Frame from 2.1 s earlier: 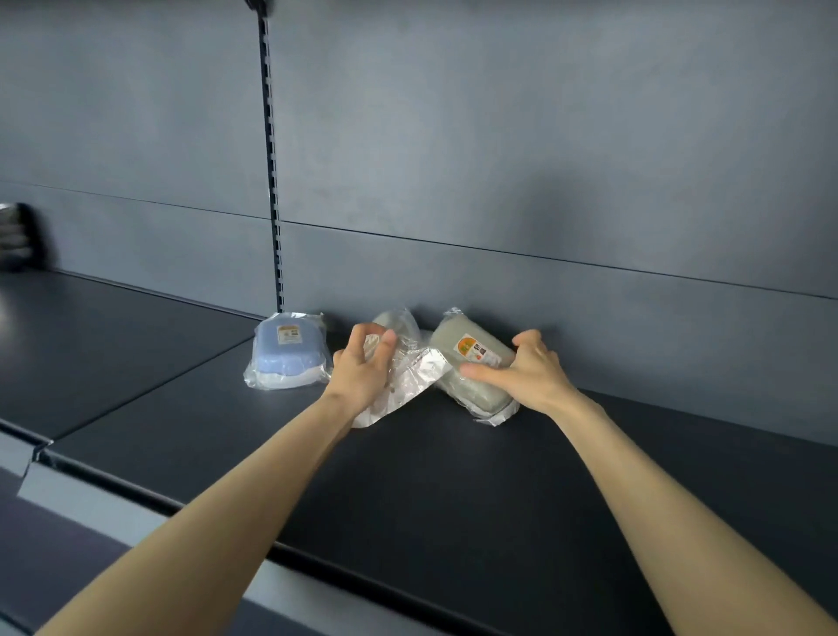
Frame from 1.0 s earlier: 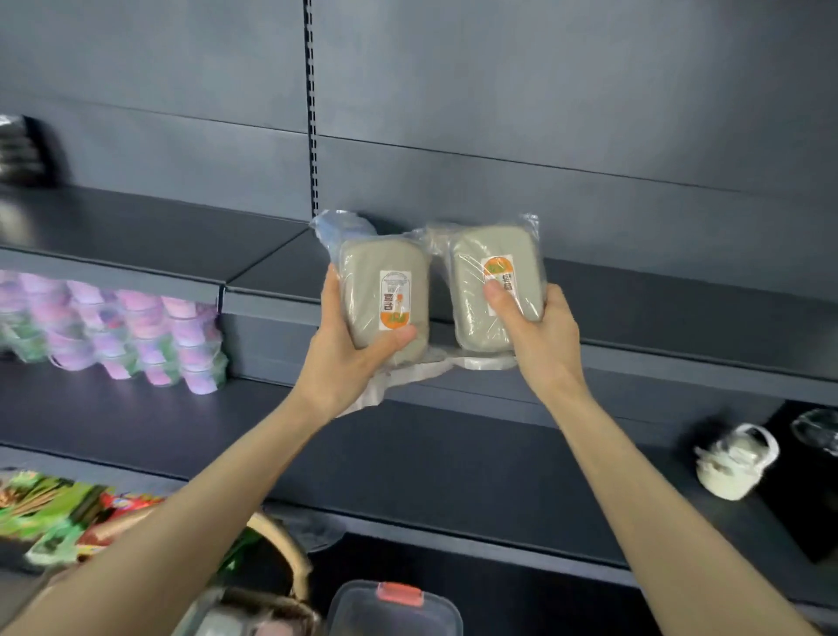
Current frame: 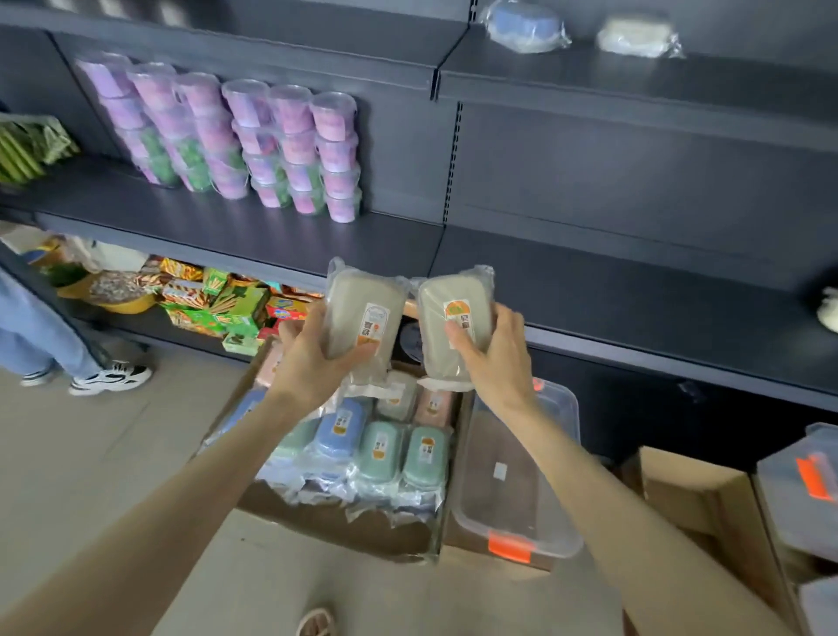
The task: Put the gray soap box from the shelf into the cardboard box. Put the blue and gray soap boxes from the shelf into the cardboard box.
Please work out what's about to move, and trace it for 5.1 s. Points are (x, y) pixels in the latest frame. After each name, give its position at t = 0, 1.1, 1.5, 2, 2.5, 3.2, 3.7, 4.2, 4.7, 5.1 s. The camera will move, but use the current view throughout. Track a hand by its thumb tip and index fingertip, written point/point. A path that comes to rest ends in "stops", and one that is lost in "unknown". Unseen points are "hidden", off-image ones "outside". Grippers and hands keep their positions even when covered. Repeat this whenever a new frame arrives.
gray soap box: (363, 325) (393, 374) (393, 382) stops
gray soap box: (454, 327) (431, 390) (432, 399) stops
blue soap box: (525, 25) (525, 25) (525, 25) (525, 25) (525, 25) (525, 25) (525, 25) (525, 25) (525, 25) (560, 27)
left hand: (374, 347)/(341, 318) (398, 378)/(376, 368) (396, 390)/(375, 381) (389, 385)/(377, 371) (416, 343)/(417, 317) (727, 277)/(724, 196) (805, 84)/(802, 7) (675, 15)/outside (584, 12)/outside (590, 17)/(568, 8)
right hand: (447, 320)/(480, 306) (426, 380)/(453, 381) (425, 390)/(450, 385) (426, 394)/(451, 381) (461, 358)/(478, 339) outside outside (738, 17)/outside (653, 20)/outside (640, 20)/(653, 24)

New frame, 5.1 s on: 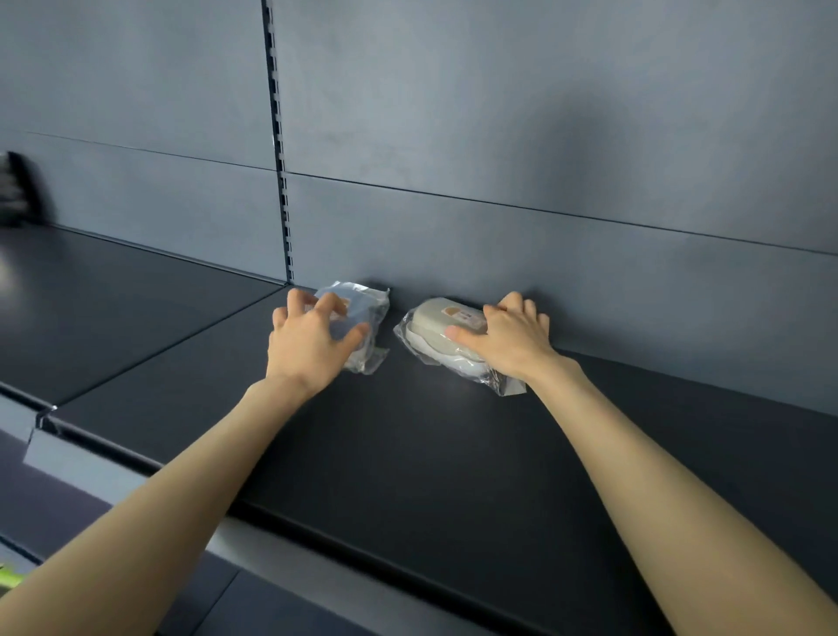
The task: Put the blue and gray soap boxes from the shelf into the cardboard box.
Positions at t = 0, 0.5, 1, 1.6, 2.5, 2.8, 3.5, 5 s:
blue soap box: (348, 319) (347, 324) (151, 516) hidden outside outside outside outside
gray soap box: (452, 336) (456, 351) outside hidden outside outside outside outside
left hand: (363, 324)/(341, 306) (372, 357)/(304, 322) outside/(99, 510) unknown
right hand: (444, 327)/(482, 319) (436, 358)/(497, 327) outside/(466, 617) unknown

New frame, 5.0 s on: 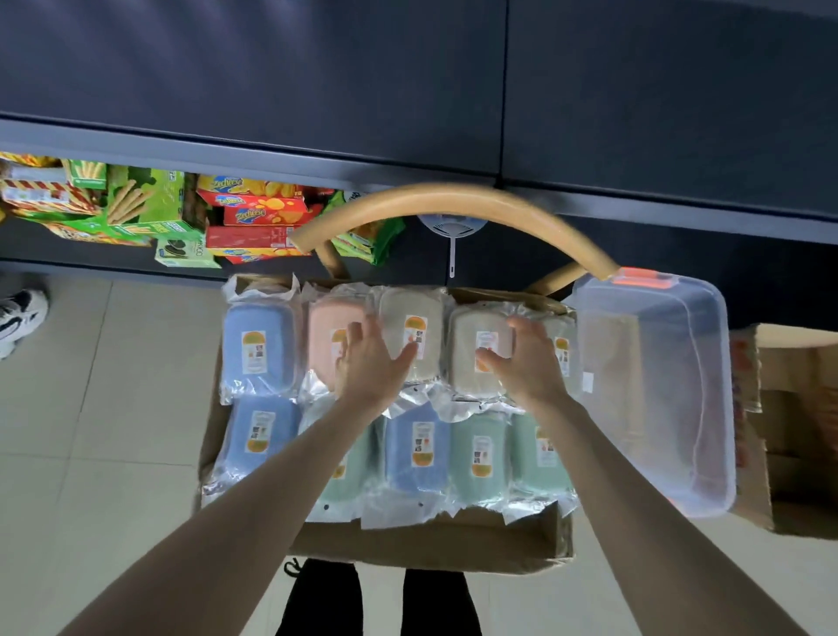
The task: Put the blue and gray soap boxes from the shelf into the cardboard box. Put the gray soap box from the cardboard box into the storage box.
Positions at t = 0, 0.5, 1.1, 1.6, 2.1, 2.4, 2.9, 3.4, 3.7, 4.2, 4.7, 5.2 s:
gray soap box: (481, 350) (487, 356) (587, 394) outside hidden outside outside outside outside (782, 376) (764, 377) (773, 381)
gray soap box: (411, 334) (420, 339) (447, 359) outside hidden outside outside outside outside (751, 372) (732, 375) (732, 378)
left hand: (413, 340)/(378, 318) (439, 331)/(381, 319) (467, 345)/(398, 296) unknown
right hand: (477, 347)/(504, 318) (475, 348)/(496, 336) (597, 371)/(616, 339) unknown

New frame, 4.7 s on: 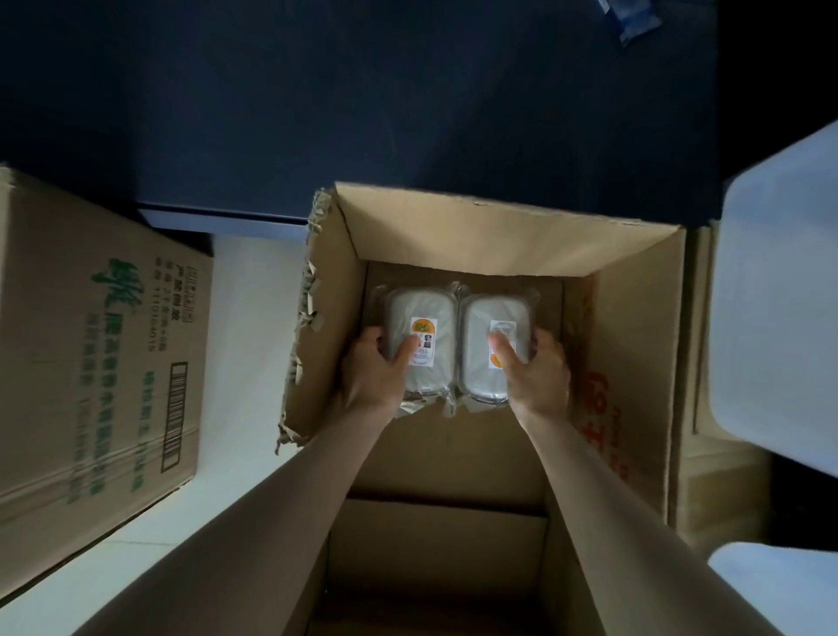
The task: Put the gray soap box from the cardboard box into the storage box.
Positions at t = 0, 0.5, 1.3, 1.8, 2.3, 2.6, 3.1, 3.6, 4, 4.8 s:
left hand: (415, 333)/(393, 330) (437, 422)/(404, 351) unknown
right hand: (492, 331)/(515, 336) (538, 445)/(570, 365) unknown

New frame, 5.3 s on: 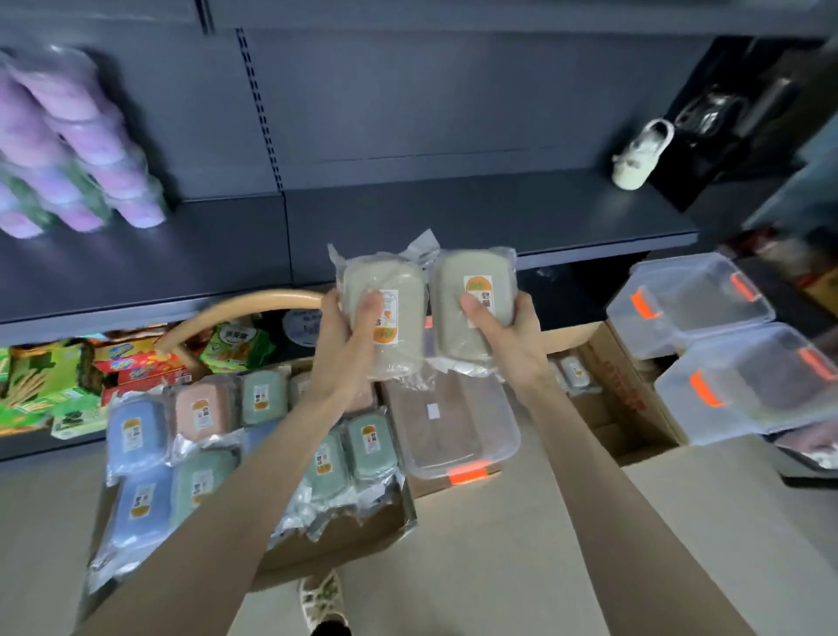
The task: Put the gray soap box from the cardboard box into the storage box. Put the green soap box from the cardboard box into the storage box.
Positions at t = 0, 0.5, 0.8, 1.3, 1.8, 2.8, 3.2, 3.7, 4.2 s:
gray soap box: (473, 306) (786, 298) (825, 231) (786, 251) (682, 313) (578, 362) stops
gray soap box: (384, 316) (687, 294) (736, 223) (722, 249) (647, 317) (557, 368) stops
left hand: (375, 292)/(362, 289) (717, 280)/(655, 263) (766, 202)/(710, 193) (737, 232)/(696, 232) (655, 309)/(630, 316) (557, 364)/(544, 369) (560, 366)/(544, 367) (594, 345)/(577, 339) (693, 256)/(671, 232)
right hand: (459, 297)/(488, 294) (796, 289)/(789, 281) (832, 220)/(828, 215) (787, 242)/(782, 239) (677, 306)/(680, 301) (579, 359)/(583, 355) (580, 362)/(583, 356) (613, 345)/(607, 335) (718, 244)/(707, 223)

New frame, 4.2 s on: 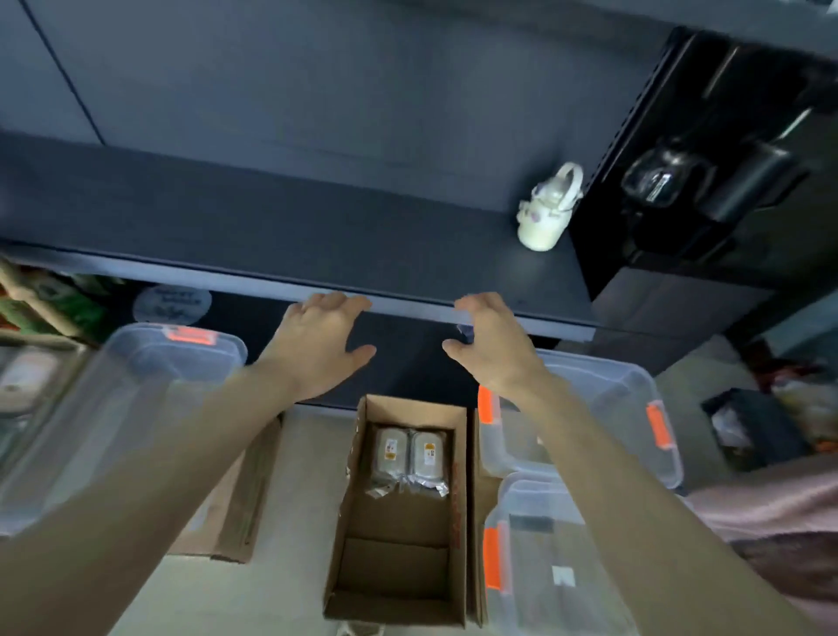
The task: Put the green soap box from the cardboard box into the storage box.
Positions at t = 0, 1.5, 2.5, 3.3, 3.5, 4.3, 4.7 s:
left hand: (375, 341)/(369, 294) outside outside outside outside outside outside
right hand: (445, 335)/(454, 299) outside outside outside outside outside outside

